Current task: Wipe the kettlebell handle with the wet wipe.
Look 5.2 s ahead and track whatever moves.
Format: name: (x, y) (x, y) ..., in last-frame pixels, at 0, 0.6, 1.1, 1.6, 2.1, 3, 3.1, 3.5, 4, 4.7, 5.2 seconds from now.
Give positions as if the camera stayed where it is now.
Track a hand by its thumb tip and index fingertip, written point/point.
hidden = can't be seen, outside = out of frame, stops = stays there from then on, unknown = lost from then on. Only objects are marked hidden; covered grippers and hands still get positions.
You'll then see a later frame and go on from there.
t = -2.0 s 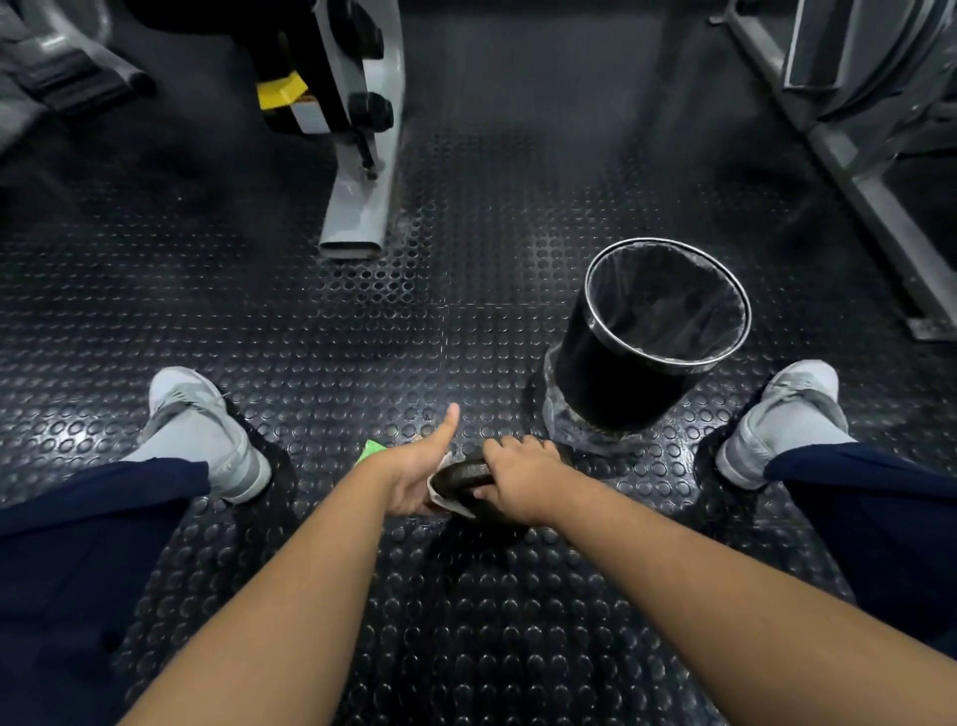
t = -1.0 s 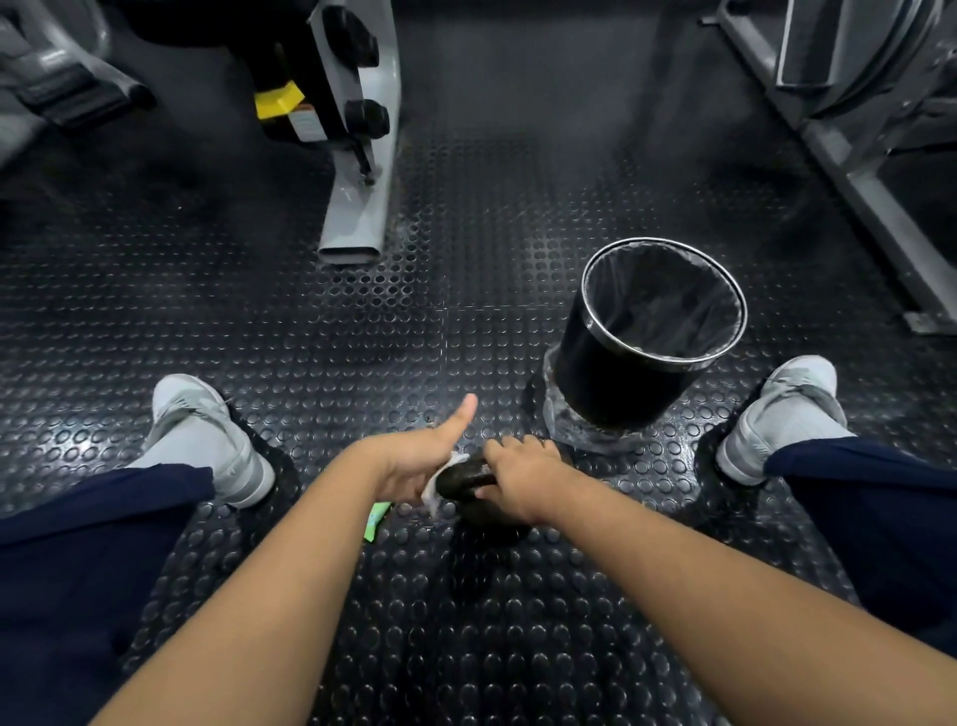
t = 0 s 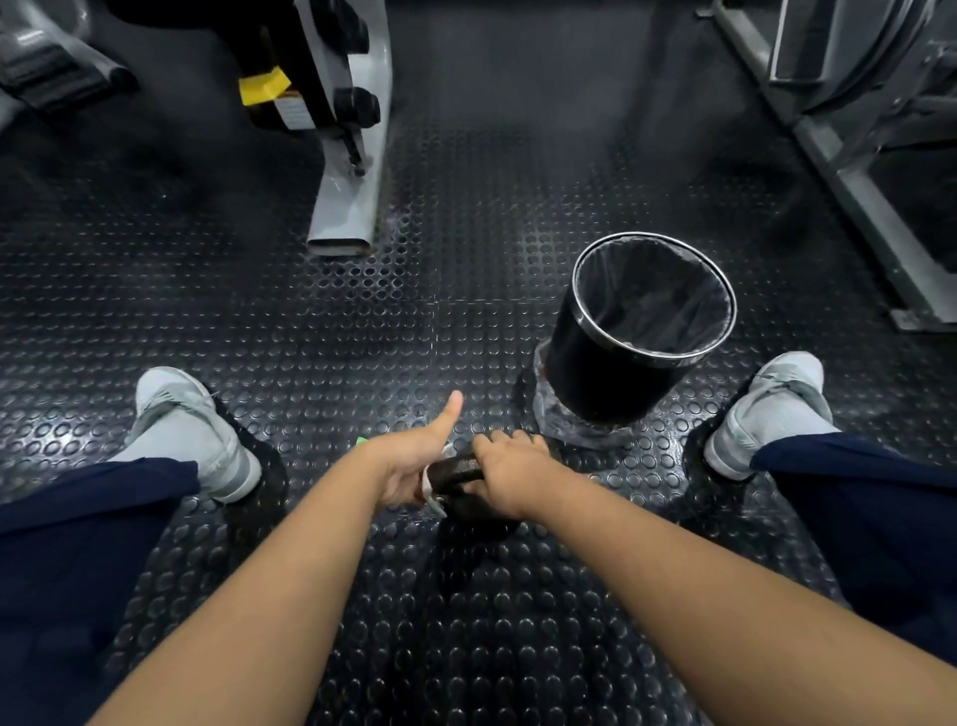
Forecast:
left hand: (463, 390)/(475, 458) (467, 399)/(469, 475) (454, 401)/(475, 482) (455, 412)/(476, 483) (473, 401)/(482, 479) (463, 405)/(482, 476) (459, 409)/(483, 478) (500, 401)/(497, 481) (468, 394)/(482, 464) (441, 395)/(468, 478) (520, 395)/(512, 453)

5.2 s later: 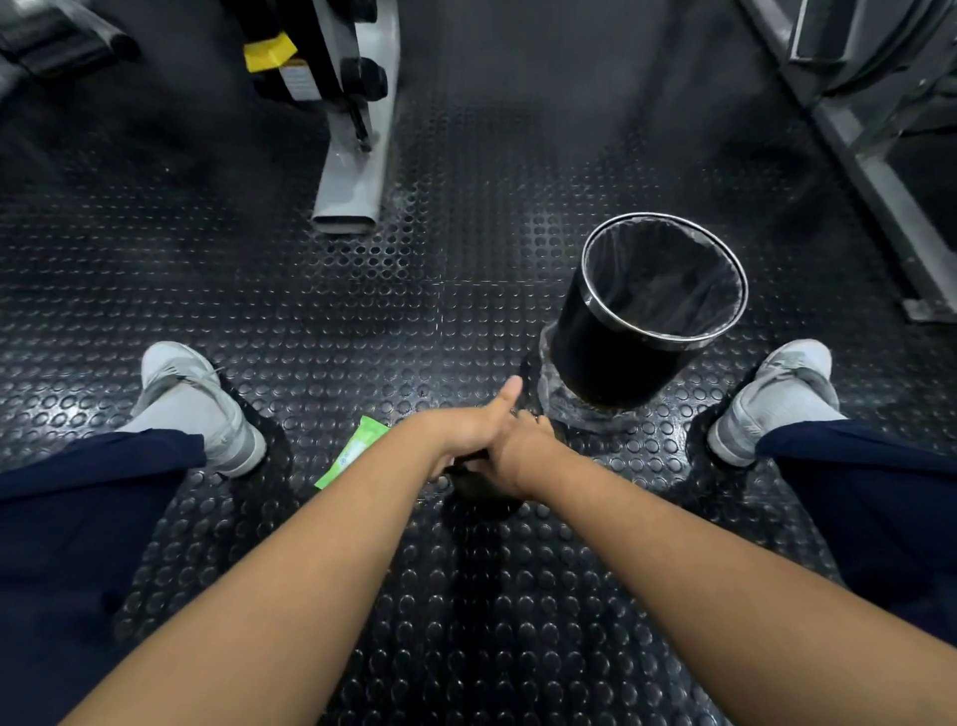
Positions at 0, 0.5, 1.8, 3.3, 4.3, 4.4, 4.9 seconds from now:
left hand: (526, 373)/(516, 433) (478, 370)/(494, 440) (472, 363)/(508, 440) (447, 357)/(444, 433) (512, 396)/(474, 448) (515, 390)/(477, 447) (513, 391)/(481, 460)

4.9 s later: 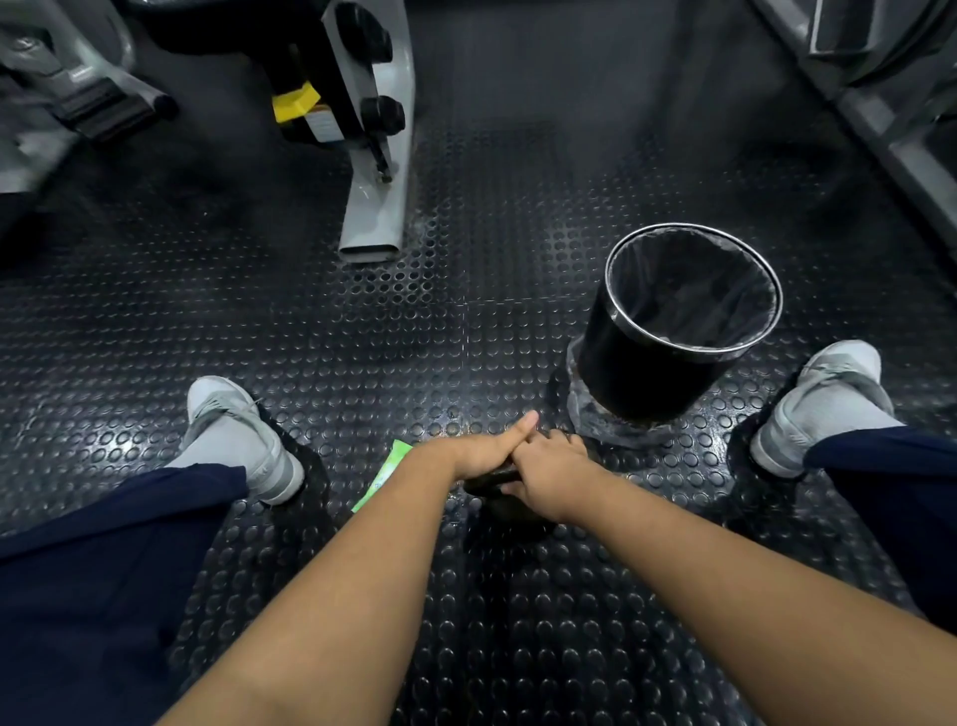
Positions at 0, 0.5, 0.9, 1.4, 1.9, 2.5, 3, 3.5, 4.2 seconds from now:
white wet wipe: hidden hidden (470, 461) (466, 467) (460, 478) (465, 469) (472, 463) (475, 467) (467, 477)
left hand: (543, 413)/(514, 482) (562, 416)/(513, 496) (547, 399)/(506, 456) (544, 404)/(519, 484) (545, 417)/(528, 494) (550, 411)/(520, 484) (533, 401)/(509, 452) (531, 414)/(514, 493) (468, 403)/(508, 471)
right hand: (502, 483)/(509, 453) (502, 483)/(509, 452) (505, 484)/(516, 449) (503, 484)/(512, 449) (502, 483)/(508, 447) (503, 483)/(512, 450) (502, 485)/(511, 455) (502, 485)/(513, 452) (494, 475)/(477, 484)

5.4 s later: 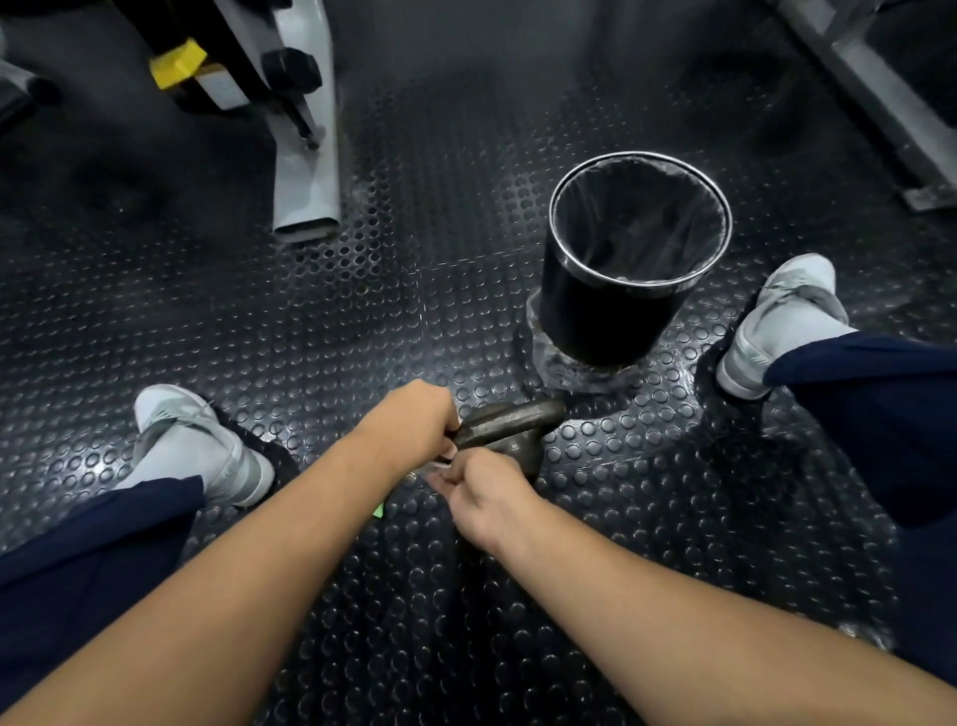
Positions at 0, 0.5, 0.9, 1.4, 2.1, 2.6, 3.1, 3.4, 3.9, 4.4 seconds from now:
right hand: (448, 489)/(442, 449) (438, 485)/(434, 453) (428, 471)/(430, 455) (437, 464)/(436, 458) (465, 485)/(449, 456) (435, 485)/(432, 454) (437, 479)/(435, 467) (441, 483)/(436, 460) (437, 482)/(423, 449) (429, 481)/(424, 453)

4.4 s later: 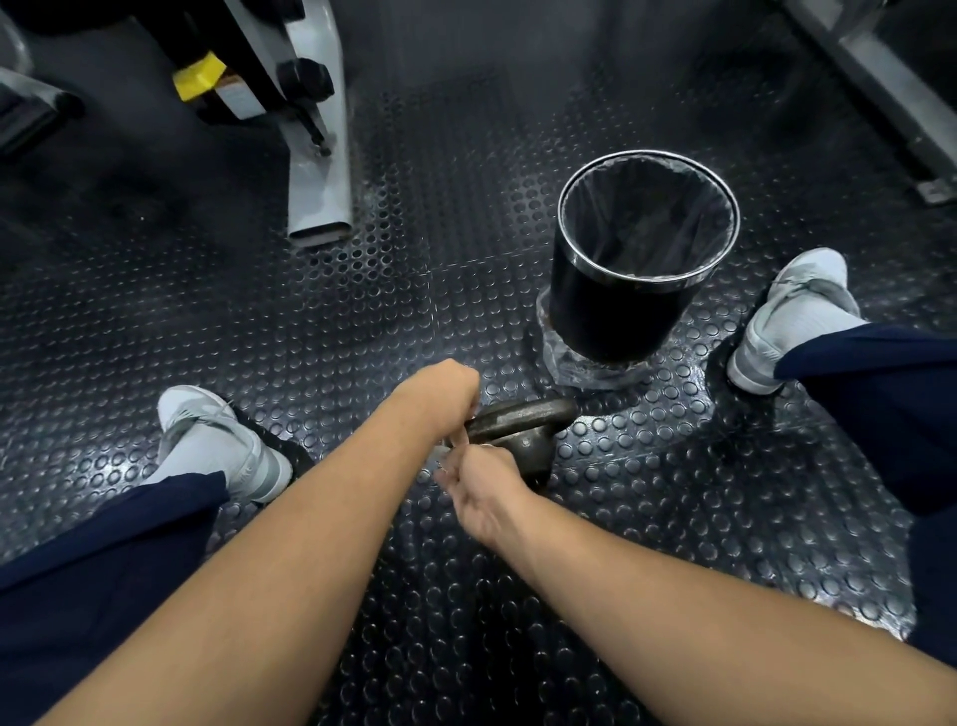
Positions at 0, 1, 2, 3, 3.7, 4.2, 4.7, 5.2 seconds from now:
right hand: (443, 475)/(438, 448) (474, 462)/(483, 462) (474, 483)/(467, 457) stops

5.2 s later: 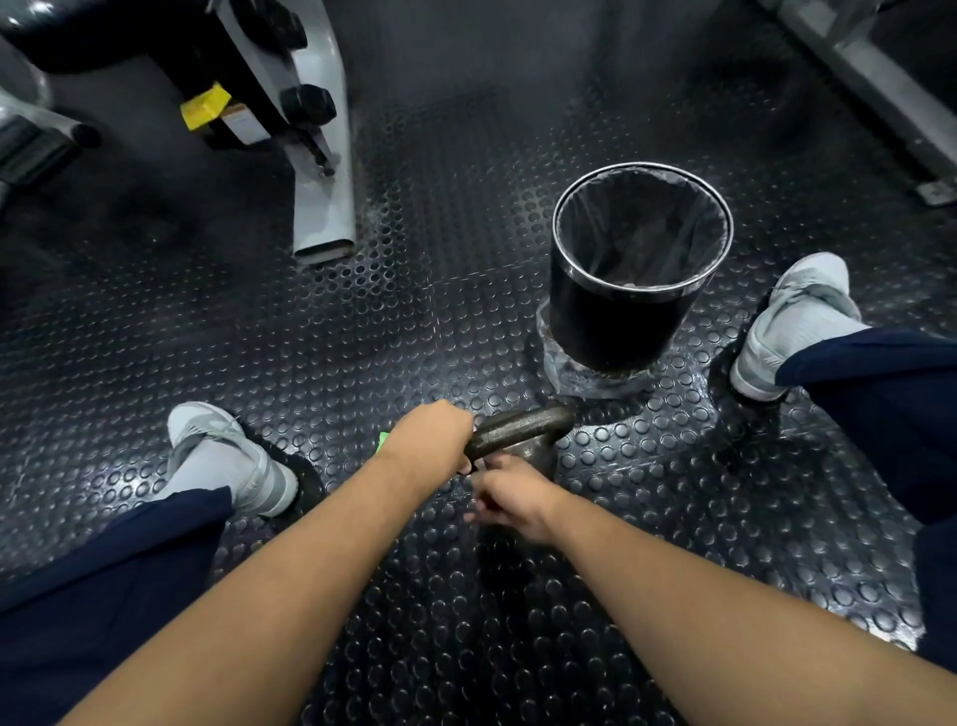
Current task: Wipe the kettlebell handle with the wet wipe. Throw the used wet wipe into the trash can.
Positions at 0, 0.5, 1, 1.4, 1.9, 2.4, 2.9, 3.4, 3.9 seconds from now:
white wet wipe: (478, 466) (480, 467) (484, 466) (482, 466) (482, 469) (503, 487) (512, 366) (558, 298) (623, 243)
left hand: (461, 459)/(451, 445) (458, 458)/(449, 446) (458, 459)/(450, 447) (456, 454)/(450, 446) (452, 454)/(449, 445) (472, 448)/(458, 456) (493, 382)/(489, 375) (510, 323)/(529, 309) (593, 287)/(621, 272)
right hand: (472, 489)/(462, 472) (477, 494)/(467, 475) (487, 486)/(472, 471) (487, 493)/(474, 471) (478, 492)/(470, 481) (493, 473)/(488, 472) (514, 364)/(505, 343) (608, 266)/(563, 280) (618, 261)/(626, 230)

